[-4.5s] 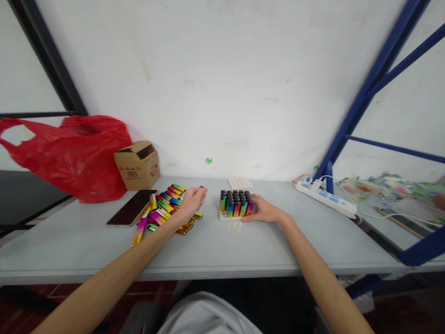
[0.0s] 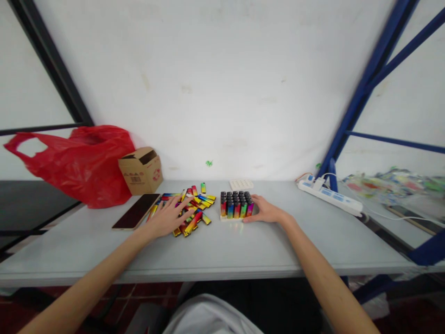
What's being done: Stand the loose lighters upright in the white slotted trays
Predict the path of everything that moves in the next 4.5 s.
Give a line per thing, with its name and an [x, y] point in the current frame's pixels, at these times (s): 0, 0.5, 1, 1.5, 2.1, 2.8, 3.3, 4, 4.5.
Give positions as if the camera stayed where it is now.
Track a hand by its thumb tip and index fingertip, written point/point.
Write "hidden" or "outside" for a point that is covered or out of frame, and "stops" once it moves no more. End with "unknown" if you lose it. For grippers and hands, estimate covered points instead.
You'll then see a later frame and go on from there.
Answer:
white tray full of lighters: [236, 208] [236, 208] [236, 208] [236, 208] [236, 208] [236, 208] [236, 208] [254, 200] [269, 189]
white slotted tray: [241, 185] [241, 185] [241, 185] [241, 185] [241, 185] [241, 185] [241, 185] [241, 185] [242, 201]
green and gold lighter: [204, 187] [203, 185] [208, 185] [210, 193] [212, 194] [213, 203] [222, 209] [242, 199] [258, 186]
right hand: [243, 222]/[241, 200] [244, 223]/[240, 201] [244, 223]/[241, 202] [245, 223]/[241, 200] [244, 223]/[241, 201] [245, 223]/[241, 202] [244, 223]/[241, 201] [260, 215]/[259, 200] [268, 201]/[277, 197]

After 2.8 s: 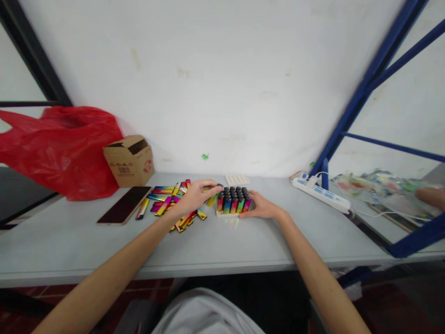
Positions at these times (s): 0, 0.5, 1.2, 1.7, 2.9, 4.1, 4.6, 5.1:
white tray full of lighters: [233, 204] [233, 204] [250, 197] [265, 186] [244, 180] stops
white slotted tray: [237, 179] [237, 179] [237, 179] [237, 196] [236, 208] [238, 209] [226, 204] [225, 203]
green and gold lighter: [212, 199] [221, 205] [240, 196] [255, 182] [233, 179] stops
gold lighter: hidden hidden hidden hidden [208, 190] [208, 190] [208, 189] [221, 188]
left hand: [223, 189]/[221, 193] [224, 204]/[224, 199] [223, 188]/[224, 182] [225, 199]/[225, 197] [205, 190]/[204, 192] [212, 183]/[210, 193] [211, 183]/[211, 191] [230, 187]/[226, 188]
right hand: [240, 219]/[237, 197] [240, 219]/[237, 197] [255, 210]/[254, 196] [263, 197]/[271, 193] [249, 194]/[253, 183] [246, 223]/[239, 202] [238, 222]/[234, 196] [234, 219]/[237, 199]

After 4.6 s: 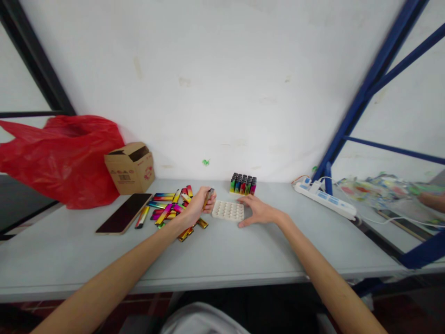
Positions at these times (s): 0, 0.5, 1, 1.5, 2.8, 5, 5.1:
gold lighter: [209, 196] [225, 195] [241, 198] stops
blue and gold lighter: hidden hidden hidden hidden [204, 199] [212, 194] [212, 193]
left hand: [212, 189]/[212, 198] [231, 193]/[228, 195] [244, 198]/[241, 194] [244, 199]/[241, 197] [201, 201]/[200, 198] [220, 194]/[215, 201] [222, 192]/[216, 200]

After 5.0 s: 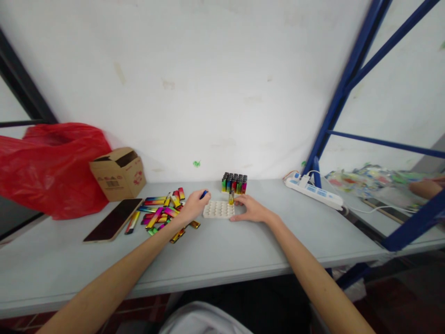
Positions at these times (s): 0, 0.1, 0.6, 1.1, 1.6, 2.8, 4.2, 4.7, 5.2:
blue and gold lighter: [204, 195] [204, 194] [209, 193] [221, 196] [225, 199] stops
red and gold lighter: hidden hidden [182, 193] [182, 193] [182, 193] [187, 190] [206, 195] [208, 196] [221, 197]
left hand: [211, 194]/[206, 202] [212, 192]/[207, 201] [219, 194]/[213, 198] [228, 199]/[225, 201] [231, 205]/[227, 205] [187, 192]/[185, 187] [207, 189]/[206, 198] [213, 190]/[212, 195] [226, 200]/[225, 196]

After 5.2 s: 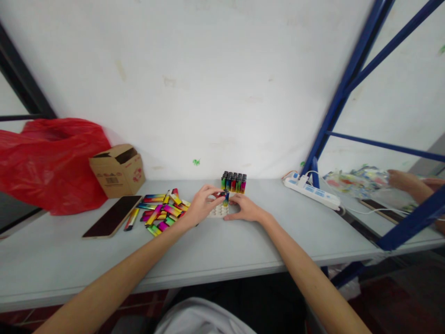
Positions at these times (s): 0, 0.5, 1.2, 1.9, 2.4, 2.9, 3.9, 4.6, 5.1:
silver and gold lighter: hidden hidden [174, 196] [176, 186] [204, 185] [206, 193] [209, 194] [222, 203] [224, 204]
left hand: [225, 198]/[224, 194] [228, 202]/[230, 200] [210, 192]/[213, 189] [183, 188]/[180, 182] [216, 185]/[207, 193] [213, 193]/[205, 201] [215, 194]/[210, 197] [224, 200]/[226, 200] [227, 206]/[226, 202]

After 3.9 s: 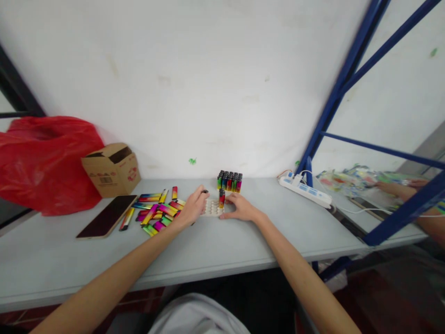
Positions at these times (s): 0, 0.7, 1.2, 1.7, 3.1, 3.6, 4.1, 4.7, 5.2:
silver and gold lighter: [204, 194] [217, 202] [220, 204] [221, 204] [221, 204] [221, 204] hidden hidden hidden
red and gold lighter: [175, 193] [175, 193] [175, 193] [173, 190] [197, 191] [215, 199] [222, 206] stops
left hand: [211, 194]/[205, 197] [220, 200]/[222, 200] [223, 206]/[222, 202] [180, 190]/[174, 190] [199, 184]/[199, 194] [220, 198]/[221, 198] [226, 206]/[227, 205] [221, 208]/[219, 209] [189, 208]/[181, 200]

